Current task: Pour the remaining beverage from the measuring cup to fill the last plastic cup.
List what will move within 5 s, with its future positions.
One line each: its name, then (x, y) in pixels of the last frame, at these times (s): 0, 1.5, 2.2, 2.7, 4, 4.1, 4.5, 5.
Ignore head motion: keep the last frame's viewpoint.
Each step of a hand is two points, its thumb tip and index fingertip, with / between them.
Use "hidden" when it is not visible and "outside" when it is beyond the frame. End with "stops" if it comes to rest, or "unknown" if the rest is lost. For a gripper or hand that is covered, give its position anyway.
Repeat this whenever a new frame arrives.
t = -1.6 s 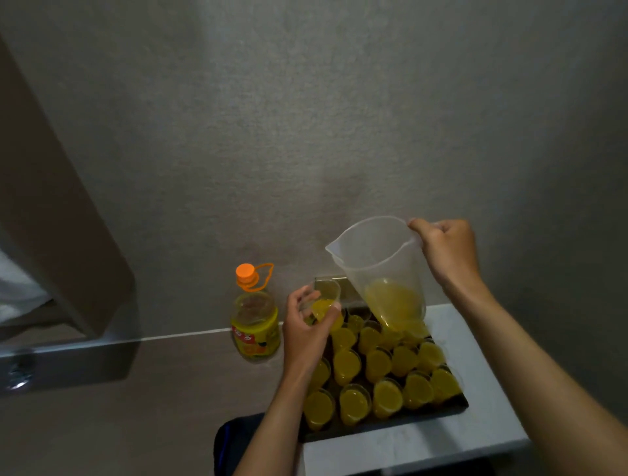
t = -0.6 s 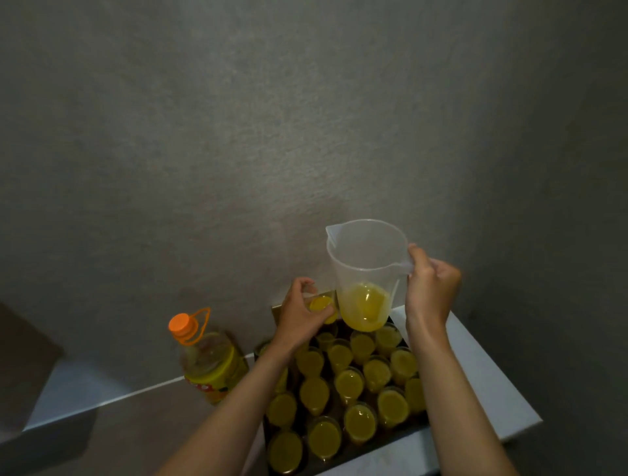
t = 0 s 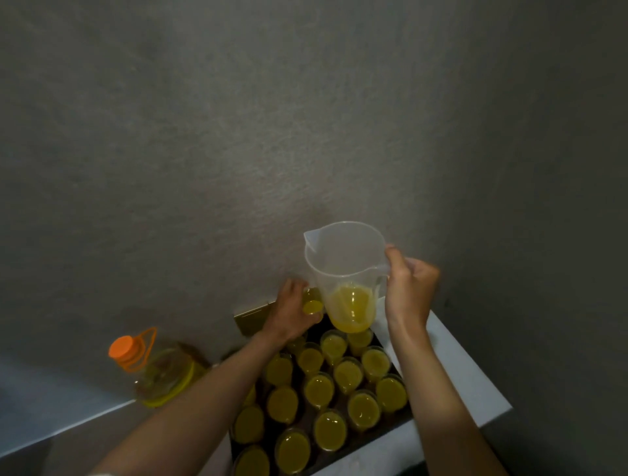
clear plastic measuring jug: (347, 275) (386, 271) (397, 274) (405, 275) (319, 293) (303, 295) (263, 293) (256, 293)
small clear plastic cup: (311, 304) (321, 326) hidden hidden hidden hidden (315, 332) (315, 332)
small clear plastic cup: hidden (350, 313) (350, 313) (350, 310) (274, 325) (260, 332) (211, 350) (186, 354)
left hand: (322, 313)/(309, 284) (333, 325)/(313, 316) (341, 322)/(346, 301) (337, 324)/(352, 299) (292, 325)/(262, 303) (281, 328)/(253, 307) (242, 333)/(215, 312) (230, 335)/(200, 313)
right hand: (388, 248)/(387, 280) (423, 248)/(417, 276) (436, 253)/(430, 277) (442, 255)/(438, 277) (352, 246)/(356, 275) (332, 242)/(339, 274) (274, 222)/(296, 250) (249, 220)/(271, 240)

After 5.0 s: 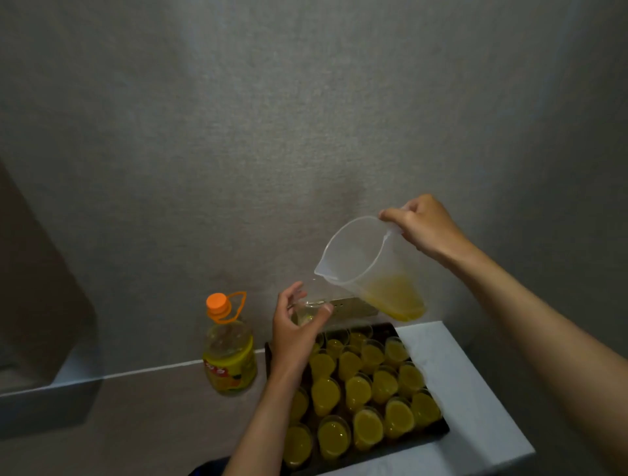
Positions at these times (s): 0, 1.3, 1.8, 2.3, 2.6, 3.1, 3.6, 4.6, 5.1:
clear plastic measuring jug: (373, 269) (372, 278) (361, 279) (351, 271) (349, 266) (343, 264) (344, 264) (360, 269) (362, 266)
small clear plastic cup: (311, 303) (295, 321) (287, 330) (280, 335) (274, 333) (271, 333) (271, 334) (283, 334) (285, 332)
left hand: (329, 304)/(304, 283) (317, 326)/(293, 299) (312, 330)/(286, 302) (304, 334)/(279, 309) (300, 333)/(275, 308) (296, 332)/(273, 307) (296, 332)/(272, 308) (305, 329)/(280, 306) (307, 330)/(281, 307)
right hand: (380, 214)/(398, 230) (346, 219)/(369, 225) (328, 222)/(354, 228) (318, 212)/(346, 217) (313, 210)/(341, 213) (307, 206)/(333, 209) (308, 205)/(336, 208) (318, 215)/(345, 220) (319, 213)/(348, 218)

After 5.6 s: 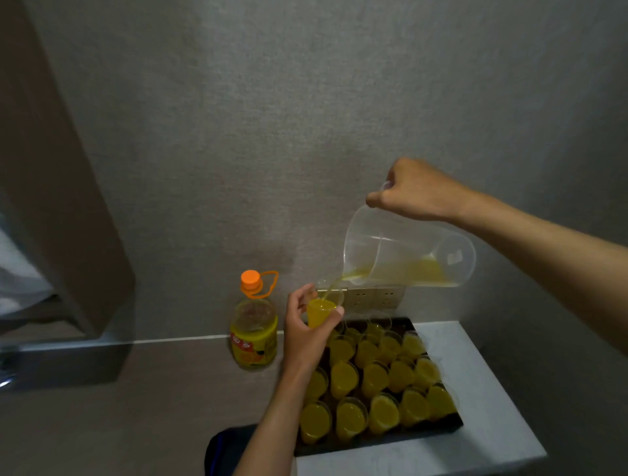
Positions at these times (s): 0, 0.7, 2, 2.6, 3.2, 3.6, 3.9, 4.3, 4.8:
clear plastic measuring jug: (405, 249) (399, 251) (390, 252) (387, 252) (387, 258) (382, 264) (377, 270) (383, 269) (401, 271)
left hand: (342, 306)/(316, 284) (336, 307)/(312, 284) (335, 309)/(311, 287) (336, 309)/(311, 288) (338, 309)/(313, 288) (340, 314)/(315, 293) (343, 316)/(317, 292) (346, 316)/(319, 290) (352, 314)/(328, 286)
right hand: (366, 198)/(395, 205) (361, 201)/(388, 205) (348, 205)/(376, 211) (344, 206)/(373, 210) (339, 213)/(368, 216) (331, 217)/(361, 219) (323, 225)/(351, 223) (324, 227)/(354, 225) (351, 214)/(382, 219)

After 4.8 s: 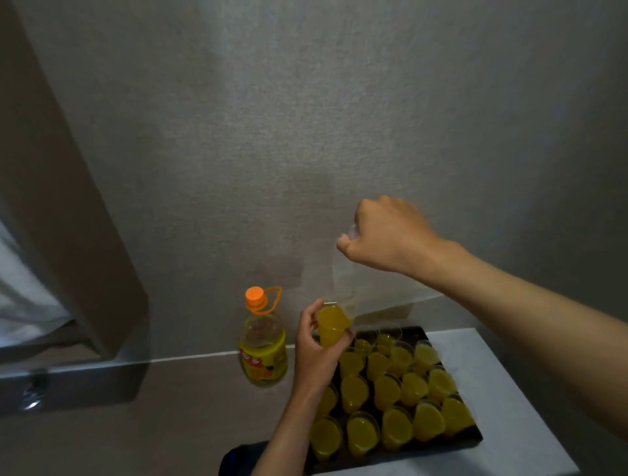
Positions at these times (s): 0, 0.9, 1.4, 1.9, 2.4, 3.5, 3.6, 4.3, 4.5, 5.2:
clear plastic measuring jug: (391, 284) (454, 282) (484, 290) (501, 304) (495, 307) (499, 312) (500, 314) (486, 314) (469, 312) (363, 329)
small clear plastic cup: (335, 321) (392, 308) (423, 305) (424, 313) (421, 325) (419, 333) stops
left hand: (352, 328)/(327, 300) (412, 313)/(391, 290) (436, 315)/(424, 289) (433, 325)/(421, 302) (426, 338)/(423, 308) (412, 326)/(420, 316) (413, 325)/(420, 316) (410, 323)/(416, 315) (412, 322)/(409, 318) (334, 333)/(341, 321)
right hand: (339, 230)/(368, 233) (478, 240)/(498, 264) (526, 267)/(534, 291) (544, 281)/(540, 302) (537, 290)/(534, 313) (538, 296)/(531, 318) (540, 298)/(533, 319) (517, 297)/(525, 316) (496, 296)/(513, 318) (392, 303)/(388, 329)

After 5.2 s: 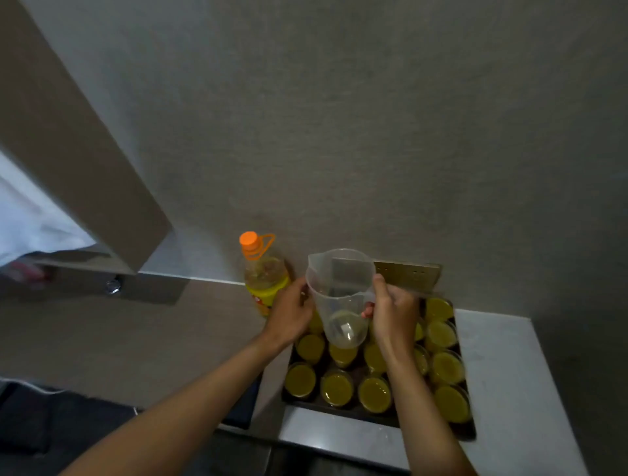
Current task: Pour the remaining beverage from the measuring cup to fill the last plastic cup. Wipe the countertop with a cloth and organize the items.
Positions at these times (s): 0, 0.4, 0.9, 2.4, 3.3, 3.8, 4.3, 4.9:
clear plastic measuring jug: (342, 296) (275, 301) (259, 321) (258, 328) stops
dark blue cloth: (244, 406) (244, 406) (244, 406) (250, 372) (279, 408) (331, 425) (409, 440) (482, 420)
left hand: (315, 293)/(325, 283) (246, 304)/(249, 287) (238, 320)/(240, 308) (235, 402)/(246, 390) (258, 437)/(262, 403) outside/(321, 425) outside/(407, 456) (508, 468)/(500, 420)
right hand: (378, 276)/(365, 303) (299, 293)/(292, 297) (270, 323)/(265, 309) (216, 380)/(215, 378) (263, 475)/(274, 418) outside/(334, 436) (427, 474)/(427, 453) (492, 464)/(506, 430)

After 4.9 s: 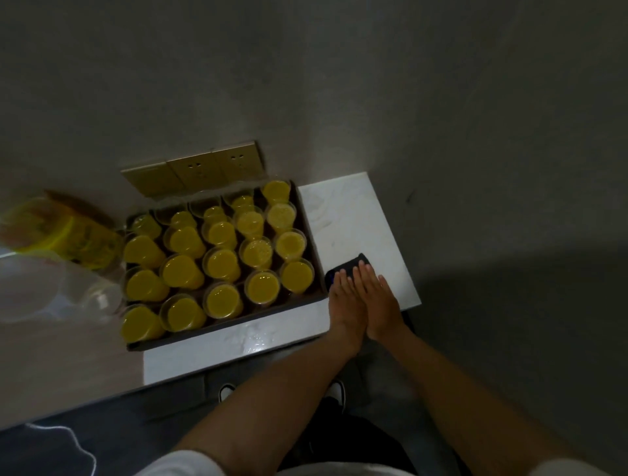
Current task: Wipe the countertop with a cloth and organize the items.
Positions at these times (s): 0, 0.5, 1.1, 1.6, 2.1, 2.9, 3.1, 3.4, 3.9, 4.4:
dark blue cloth: (347, 273) (323, 213) (333, 188) (355, 183) (373, 234) (341, 301) (311, 313) (266, 328) (175, 356) (113, 355)
left hand: (359, 302)/(348, 269) (330, 245)/(322, 214) (340, 219)/(328, 186) (357, 209)/(353, 180) (376, 264)/(371, 232) (339, 355)/(333, 315) (306, 358)/(300, 317) (250, 401)/(246, 353) (173, 419)/(159, 377) (113, 410)/(101, 373)
right hand: (352, 304)/(359, 274) (330, 236)/(335, 204) (339, 213)/(345, 180) (364, 212)/(369, 176) (374, 258)/(387, 227) (344, 332)/(356, 304) (313, 341)/(326, 312) (258, 388)/(274, 336) (176, 387)/(177, 347) (109, 390)/(114, 348)

